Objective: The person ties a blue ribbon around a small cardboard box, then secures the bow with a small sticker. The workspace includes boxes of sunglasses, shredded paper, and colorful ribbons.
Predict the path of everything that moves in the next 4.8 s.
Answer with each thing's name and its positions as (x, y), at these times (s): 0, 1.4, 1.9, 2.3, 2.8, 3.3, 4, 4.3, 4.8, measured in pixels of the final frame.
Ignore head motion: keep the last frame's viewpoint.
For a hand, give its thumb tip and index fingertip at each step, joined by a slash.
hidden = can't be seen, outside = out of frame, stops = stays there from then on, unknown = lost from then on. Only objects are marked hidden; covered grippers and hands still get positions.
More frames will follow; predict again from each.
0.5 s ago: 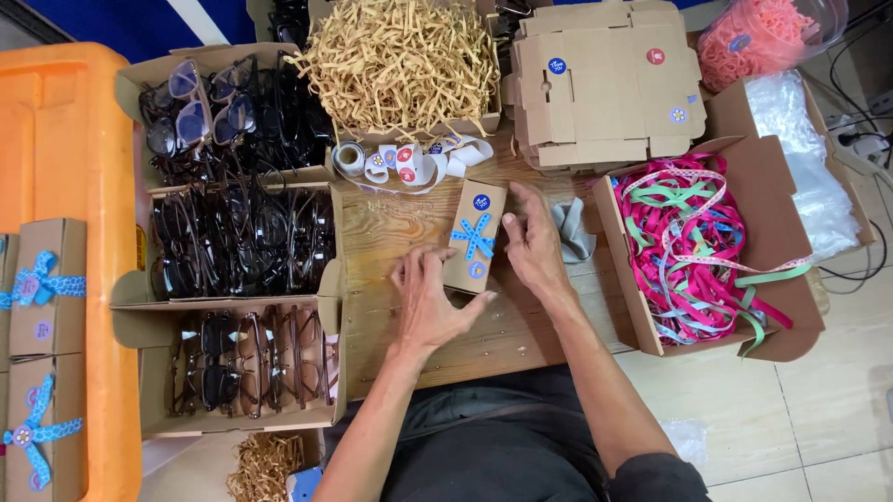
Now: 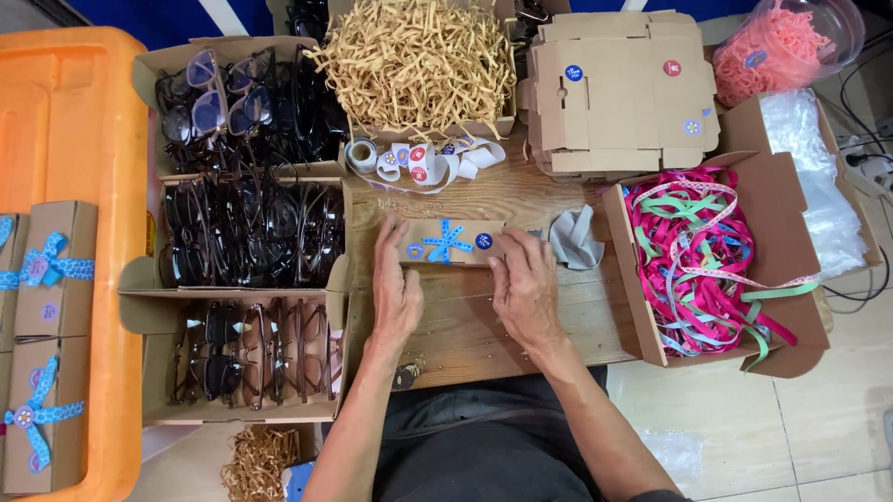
left hand: (407, 281)/(408, 224) (410, 240)/(414, 225) (390, 198)/(388, 184) (392, 192)/(387, 180) (405, 183)/(412, 165) (420, 179)/(414, 161) (419, 194)/(418, 171) (413, 190)/(413, 168) (409, 196)/(407, 178)
right hand: (494, 256)/(491, 236) (441, 284)/(454, 233) (444, 174)/(443, 165) (452, 161)/(446, 155) (430, 183)/(427, 168) (430, 183)/(428, 172) (431, 183)/(426, 167) (431, 181)/(424, 168) (446, 169)/(446, 152)

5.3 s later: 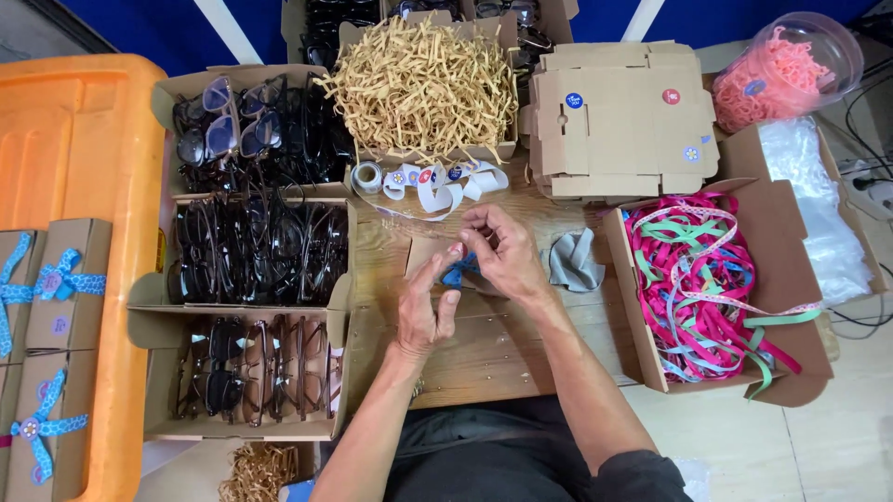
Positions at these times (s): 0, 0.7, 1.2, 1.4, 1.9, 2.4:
small round red sticker: (458, 248) (468, 256) (473, 261) (464, 265) stops
left hand: (459, 289)/(446, 250) (465, 312)/(451, 265) (440, 271)/(433, 246) (434, 269)/(433, 245) (444, 263)/(433, 243) (455, 262)/(434, 247)
right hand: (465, 230)/(464, 219) (468, 274)/(462, 262) (484, 250)/(496, 238) (476, 254)/(488, 242) (474, 253)/(483, 244) (469, 260)/(478, 255)

